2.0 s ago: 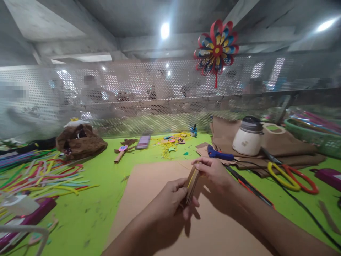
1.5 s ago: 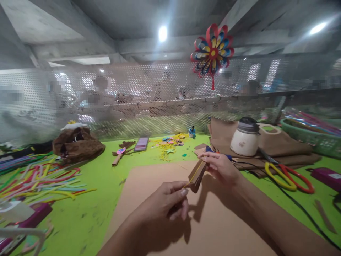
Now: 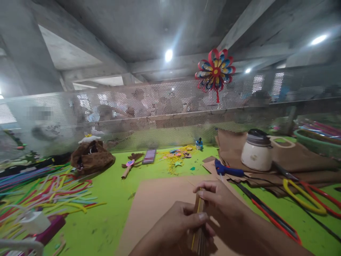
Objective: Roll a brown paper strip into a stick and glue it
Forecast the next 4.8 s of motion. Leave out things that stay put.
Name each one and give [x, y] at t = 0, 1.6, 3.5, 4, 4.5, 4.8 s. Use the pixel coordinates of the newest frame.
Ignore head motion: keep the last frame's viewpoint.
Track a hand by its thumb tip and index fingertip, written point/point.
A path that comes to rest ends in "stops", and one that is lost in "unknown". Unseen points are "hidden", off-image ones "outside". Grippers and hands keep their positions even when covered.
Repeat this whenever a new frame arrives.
folded brown paper strip: [199, 222] [183, 193] [176, 190] [173, 190] [175, 190] [178, 194]
blue hot glue gun: [225, 170] [225, 170] [221, 170] [220, 166] [228, 149] [218, 166]
left hand: [207, 215]/[211, 229] [186, 187]/[190, 194] [181, 186]/[182, 189] [178, 185]/[178, 189] [179, 186]/[180, 190] [183, 189]/[184, 194]
right hand: [197, 195]/[195, 195] [194, 187]/[194, 198] [220, 171]/[220, 165] [222, 168]/[219, 164] [225, 151]/[221, 155] [217, 163]/[211, 175]

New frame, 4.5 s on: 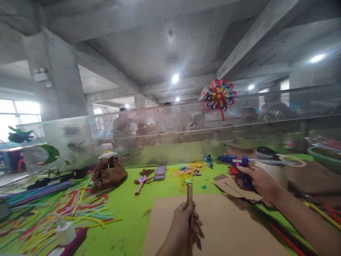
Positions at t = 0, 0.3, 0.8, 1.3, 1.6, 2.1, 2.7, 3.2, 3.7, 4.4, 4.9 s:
folded brown paper strip: [190, 206] [194, 210] [198, 213] [200, 211] [202, 211] stops
blue hot glue gun: [239, 166] [231, 181] [235, 187] stops
left hand: [194, 202]/[195, 206] [199, 205]/[199, 211] [203, 210]/[203, 213] [205, 214]/[207, 210] [207, 215]/[209, 213] stops
right hand: [236, 168]/[233, 172] [230, 179]/[225, 192] [233, 190]/[232, 207] [233, 191]/[232, 207] [233, 190]/[232, 206] [234, 190]/[233, 206] [233, 190]/[233, 205] [233, 191]/[234, 208] [234, 191]/[235, 209] [233, 190]/[236, 207] [234, 189]/[237, 205]

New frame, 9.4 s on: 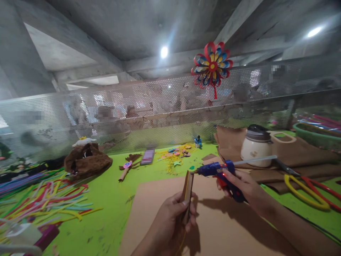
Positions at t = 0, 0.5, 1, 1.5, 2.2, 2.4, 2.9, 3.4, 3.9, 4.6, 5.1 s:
blue hot glue gun: [223, 174] [221, 177] [223, 173] [223, 175] [223, 173] [222, 176] [221, 181] [222, 177] [222, 178] [221, 181] [218, 186]
right hand: [223, 172]/[220, 185] [222, 174]/[219, 189] [224, 171]/[220, 185] [223, 172]/[221, 187] [224, 171]/[220, 184] [222, 173]/[219, 186] [220, 179]/[219, 195] [221, 177]/[220, 192] [220, 178]/[221, 192] [219, 181]/[223, 197] [217, 186]/[225, 203]

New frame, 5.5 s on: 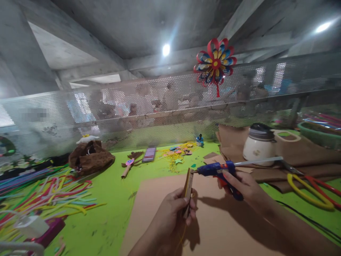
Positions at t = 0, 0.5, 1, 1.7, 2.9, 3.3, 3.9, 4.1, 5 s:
folded brown paper strip: [188, 193] [185, 192] [186, 191] [186, 191] [179, 186] [178, 186] [192, 189] [194, 190] [191, 194]
blue hot glue gun: [223, 174] [219, 183] [220, 182] [221, 181] [218, 166] [210, 184] [226, 181] stops
left hand: [193, 198]/[196, 194] [192, 198]/[192, 196] [191, 198]/[193, 194] [190, 199]/[194, 194] [185, 192]/[188, 186] [181, 193]/[185, 184] [195, 206]/[196, 198] [195, 208]/[198, 201] [196, 196]/[195, 201]
right hand: [222, 173]/[221, 188] [219, 182]/[222, 200] [220, 180]/[221, 197] [221, 180]/[221, 196] [215, 166]/[213, 169] [218, 187]/[207, 179] [187, 184]/[192, 163] [189, 184]/[192, 164] [194, 177]/[194, 171]

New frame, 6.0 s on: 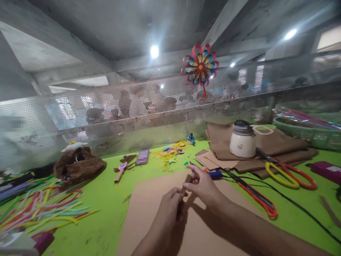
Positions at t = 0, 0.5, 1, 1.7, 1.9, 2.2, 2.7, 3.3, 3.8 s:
folded brown paper strip: [183, 193] [180, 194] [184, 192] [182, 189] [176, 188] [172, 187] [172, 186] [175, 190] [176, 190]
right hand: [185, 186]/[185, 167] [190, 170]/[190, 167] [188, 176]/[189, 172] [191, 168]/[192, 172] [185, 178]/[192, 188] [183, 184]/[189, 195] [174, 199]/[174, 197] [175, 202]/[180, 204] [177, 200]/[182, 205]

